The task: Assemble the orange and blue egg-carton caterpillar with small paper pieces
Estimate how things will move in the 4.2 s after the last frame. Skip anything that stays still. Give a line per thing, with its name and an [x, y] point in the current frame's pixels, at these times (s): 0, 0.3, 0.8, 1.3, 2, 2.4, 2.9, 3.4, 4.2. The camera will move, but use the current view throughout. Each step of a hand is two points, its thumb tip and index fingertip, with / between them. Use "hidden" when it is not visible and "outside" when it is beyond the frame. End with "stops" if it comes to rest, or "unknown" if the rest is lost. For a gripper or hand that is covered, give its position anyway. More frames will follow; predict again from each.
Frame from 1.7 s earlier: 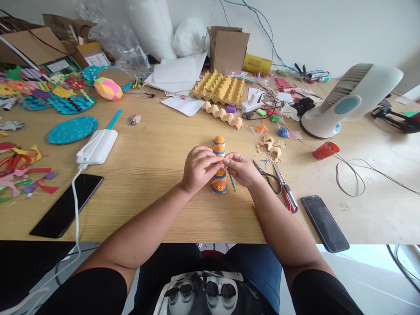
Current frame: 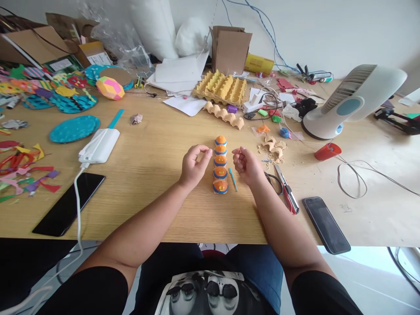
tiny paper piece: [212, 151] [218, 156] [223, 158] stops
left hand: [210, 150]/[210, 154] [218, 155]/[217, 157] [222, 159]/[222, 159] [224, 161]/[226, 159] [223, 160]/[223, 160] [222, 160]/[224, 158] [224, 161]/[224, 158] [222, 160]/[222, 160] [221, 159]/[221, 159]
right hand: [240, 145]/[235, 153] [235, 148]/[231, 155] [225, 158]/[224, 164] [225, 159]/[226, 162] [226, 158]/[226, 162] [227, 157]/[227, 161] [225, 158]/[226, 163] [229, 156]/[229, 160] [234, 160]/[233, 146]

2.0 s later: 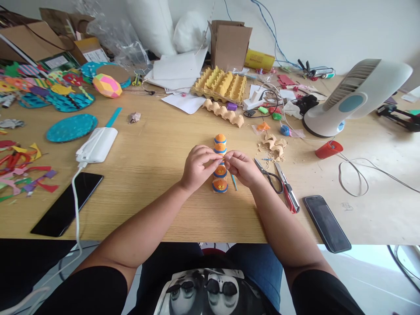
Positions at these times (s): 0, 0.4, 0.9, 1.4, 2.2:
right hand: [225, 156]/[226, 161] [226, 156]/[227, 160] [224, 157]/[225, 162] [228, 155]/[229, 158] [233, 158]/[232, 144]

